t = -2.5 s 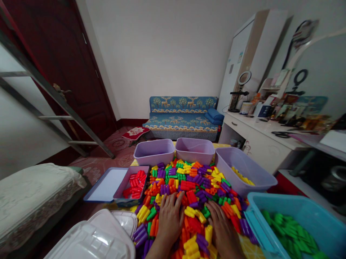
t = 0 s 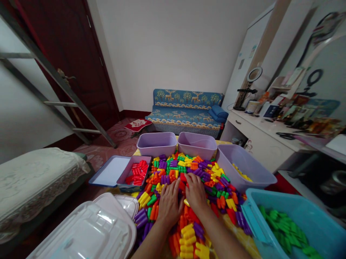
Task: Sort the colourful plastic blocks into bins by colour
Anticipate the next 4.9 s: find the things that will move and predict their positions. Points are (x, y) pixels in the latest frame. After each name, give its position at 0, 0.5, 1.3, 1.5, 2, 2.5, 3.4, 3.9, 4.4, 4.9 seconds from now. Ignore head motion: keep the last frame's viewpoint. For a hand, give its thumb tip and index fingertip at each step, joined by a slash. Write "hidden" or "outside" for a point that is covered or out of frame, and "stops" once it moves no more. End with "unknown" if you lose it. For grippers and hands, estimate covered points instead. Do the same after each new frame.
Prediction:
red plastic block: (184, 178) (179, 182) (178, 187) (178, 188) (178, 187) (148, 170) hidden hidden hidden hidden
green plastic block: hidden hidden hidden hidden hidden hidden (173, 183) (173, 183) (174, 177) (188, 195)
left hand: (181, 196)/(180, 179) (178, 191)/(175, 178) (177, 190)/(178, 185) (176, 190)/(178, 186) (177, 190)/(179, 186) (147, 172)/(149, 170) (177, 186)/(177, 177) (169, 176)/(171, 169) (172, 180)/(177, 175) (188, 192)/(194, 192)
right hand: (189, 185)/(184, 174) (186, 185)/(182, 181) (192, 191)/(188, 184) (186, 195)/(183, 188) (190, 194)/(185, 184) (190, 195)/(185, 185) (190, 195)/(186, 186) (191, 196)/(186, 187) (191, 197)/(186, 187) (188, 199)/(187, 186)

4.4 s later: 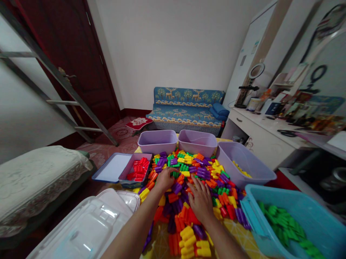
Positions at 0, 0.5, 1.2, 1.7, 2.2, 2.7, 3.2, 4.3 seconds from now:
green plastic block: (175, 174) (189, 191) (189, 192) (242, 183) hidden hidden hidden hidden
left hand: (173, 177)/(178, 172) (188, 188)/(195, 189) (182, 194)/(184, 183) (183, 193)/(183, 180) (183, 193)/(183, 181) (183, 194)/(183, 180) (182, 194)/(183, 184) (180, 196)/(180, 178)
right hand: (192, 193)/(187, 183) (188, 195)/(188, 182) (188, 193)/(188, 189) (241, 186)/(244, 184) (234, 188)/(232, 183) (194, 201)/(190, 190) (194, 200)/(190, 192) (186, 188)/(180, 179)

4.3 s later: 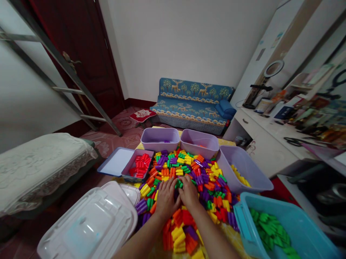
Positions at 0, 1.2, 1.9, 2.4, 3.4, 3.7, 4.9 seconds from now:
purple plastic block: hidden hidden (183, 180) (188, 183) (196, 167) hidden hidden
purple plastic block: hidden hidden hidden hidden hidden (181, 192) (180, 183)
right hand: (183, 188)/(178, 179) (207, 184)/(209, 177) (185, 184)/(186, 173) (188, 184)/(187, 180) (193, 171)/(197, 163) (187, 180)/(187, 172) (183, 190)/(179, 177)

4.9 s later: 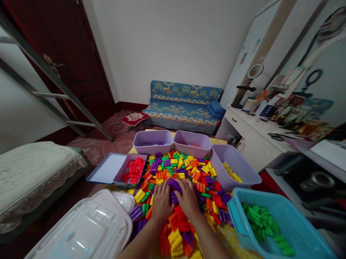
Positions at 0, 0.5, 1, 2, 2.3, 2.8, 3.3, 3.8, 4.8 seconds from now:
left hand: (171, 199)/(171, 183) (173, 195)/(172, 181) (174, 195)/(173, 181) (147, 206)/(144, 187) (148, 205)/(147, 184) (165, 198)/(162, 179) (161, 182)/(162, 172) (148, 189)/(150, 183) (146, 199)/(149, 191)
right hand: (178, 191)/(174, 178) (180, 198)/(174, 193) (168, 258)/(166, 240) (177, 202)/(175, 193) (159, 242)/(154, 218) (170, 214)/(167, 199) (156, 220)/(152, 206) (135, 241)/(136, 211) (158, 200)/(156, 198)

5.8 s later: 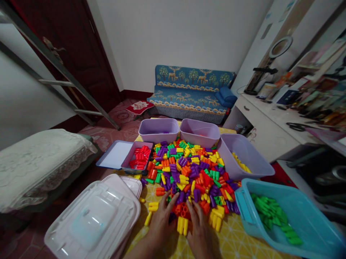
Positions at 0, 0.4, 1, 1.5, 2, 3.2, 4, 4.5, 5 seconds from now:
green plastic block: hidden hidden hidden hidden hidden (212, 175) (212, 175) (207, 173) (225, 174)
left hand: (171, 218)/(177, 195) (177, 188)/(175, 170) (170, 172)/(172, 165) (176, 189)/(177, 175) (178, 187)/(180, 173) (177, 186)/(179, 173) (182, 188)/(178, 171) (181, 187)/(179, 172) (180, 187)/(179, 172)
right hand: (195, 225)/(188, 202) (184, 185)/(184, 170) (151, 239)/(144, 231) (202, 187)/(199, 179) (200, 172)/(195, 161) (241, 160)/(239, 158) (189, 182)/(193, 169) (206, 177)/(206, 175) (226, 180)/(227, 176)

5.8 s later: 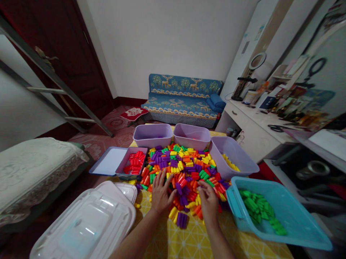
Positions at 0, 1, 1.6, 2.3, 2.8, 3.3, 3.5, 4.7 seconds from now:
red plastic block: hidden hidden (167, 170) (137, 160) hidden hidden hidden hidden
right hand: (200, 187)/(199, 182) (190, 197)/(193, 185) (184, 175)/(184, 165) (184, 175)/(184, 164) (184, 176)/(184, 164) (183, 176)/(184, 164) (183, 176)/(184, 164) (178, 170)/(177, 168)

